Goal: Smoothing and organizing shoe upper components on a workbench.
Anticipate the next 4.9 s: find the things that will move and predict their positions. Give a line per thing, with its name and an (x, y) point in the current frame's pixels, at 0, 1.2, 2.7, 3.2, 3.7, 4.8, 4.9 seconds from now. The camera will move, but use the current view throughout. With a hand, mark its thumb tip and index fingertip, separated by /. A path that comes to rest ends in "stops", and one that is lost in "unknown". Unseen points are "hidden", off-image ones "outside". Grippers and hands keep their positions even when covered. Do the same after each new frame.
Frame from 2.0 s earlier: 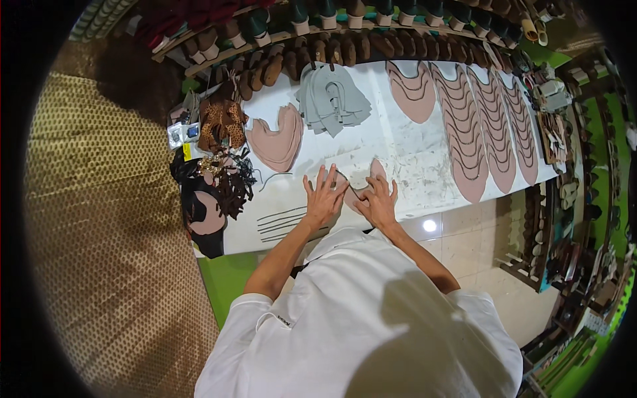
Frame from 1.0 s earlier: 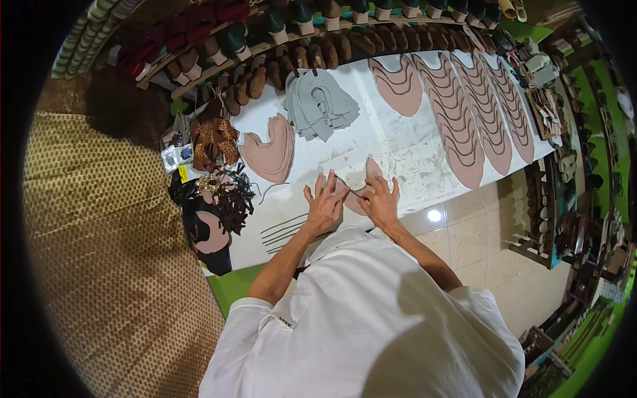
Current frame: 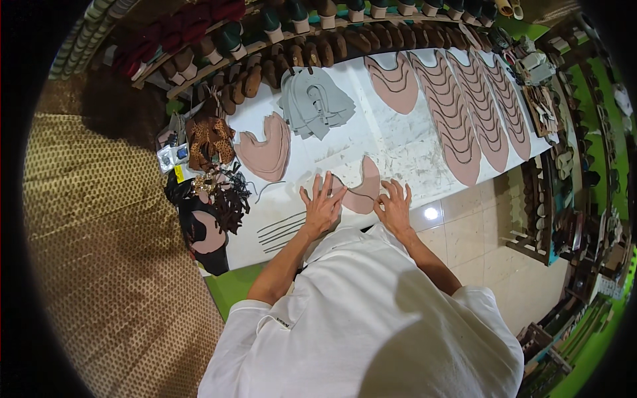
left hand: (338, 202)/(346, 190) (339, 202)/(346, 188) (343, 203)/(350, 188) (346, 203)/(354, 188) (355, 202)/(357, 188) stops
right hand: (375, 204)/(380, 204) (361, 201)/(364, 195) (364, 188)/(365, 186) (364, 187)/(364, 185) (366, 190)/(368, 184) (367, 180)/(367, 179) (368, 180)/(367, 179)

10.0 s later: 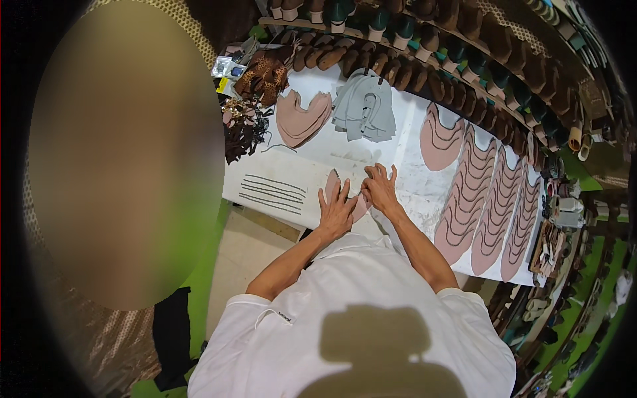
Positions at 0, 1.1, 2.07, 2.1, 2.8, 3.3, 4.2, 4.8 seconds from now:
thin black strip: (357, 194) (360, 191) (363, 188) stops
left hand: (349, 213)/(355, 198) (349, 214)/(359, 194) (356, 206)/(361, 194) stops
right hand: (365, 190)/(366, 188) (371, 192)/(373, 190) (369, 186)/(370, 183) (370, 186)/(370, 183) (375, 187)/(375, 181) stops

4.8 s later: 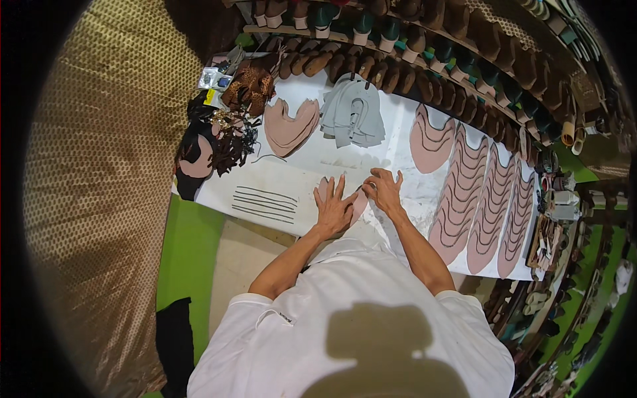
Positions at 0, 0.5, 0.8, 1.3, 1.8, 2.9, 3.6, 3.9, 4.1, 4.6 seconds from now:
pink U-shaped shoe upper: (359, 203) (360, 202) (361, 202) (360, 201) (361, 200) (344, 217) (340, 215) stops
thin black strip: (357, 190) (358, 189) (358, 190) (357, 188) (359, 185) (341, 204) stops
left hand: (351, 209)/(357, 196) (354, 206)/(357, 193) (353, 206)/(357, 193) (353, 204)/(358, 190) (353, 206)/(358, 189) (333, 217)/(335, 204) (334, 216)/(331, 193) (329, 210)/(316, 186) (325, 208)/(315, 191) (320, 196)/(317, 194)
right hand: (364, 187)/(367, 185) (365, 187)/(366, 184) (366, 187)/(368, 185) (364, 186)/(367, 186) (370, 184)/(372, 181) (358, 208)/(352, 203) (353, 210)/(347, 201) (364, 203)/(373, 192) (363, 204)/(370, 195) (360, 202)/(366, 192)

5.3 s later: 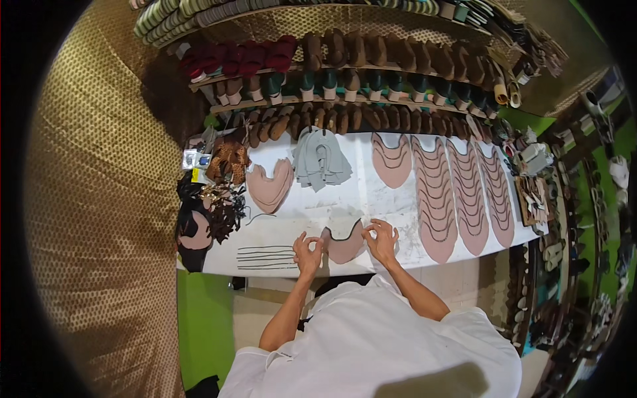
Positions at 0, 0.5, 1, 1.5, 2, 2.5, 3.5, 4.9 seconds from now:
pink U-shaped shoe upper: (343, 250) (377, 260) (391, 227) (395, 194) (394, 189) stops
thin black strip: (341, 240) (377, 248) (391, 217) (394, 185) (393, 179) stops
left hand: (323, 242)/(320, 242) (357, 248)/(354, 245) (367, 216)/(365, 216) (368, 185)/(362, 186) (366, 180)/(361, 181) (365, 181)/(361, 181) (347, 207)/(341, 196) (279, 215)/(276, 203)
right hand: (363, 234)/(365, 232) (402, 243)/(405, 242) (414, 210)/(416, 209) (412, 178)/(412, 178) (409, 173)/(410, 173) (407, 176)/(409, 170) (374, 191)/(376, 185) (275, 185)/(277, 183)

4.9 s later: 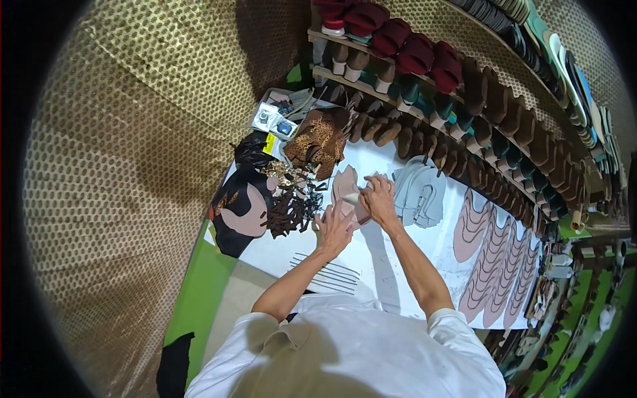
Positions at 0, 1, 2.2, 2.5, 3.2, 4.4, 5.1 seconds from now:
pink U-shaped shoe upper: (350, 209) (395, 261) (397, 288) stops
thin black strip: (330, 263) (330, 263) (331, 262) (332, 263) (391, 283) (389, 275) (384, 275)
left hand: (350, 228)/(352, 214) (332, 252)/(332, 234) (340, 265)/(342, 257) (349, 266)/(353, 257) (368, 276)/(372, 272) (366, 273)/(369, 255) (357, 264)/(357, 261)
right hand: (362, 198)/(364, 195) (400, 271)/(401, 267) (359, 270)/(359, 269) (360, 269)/(362, 265) (405, 298)/(409, 295) (405, 281)/(413, 272) (397, 289)/(400, 289)

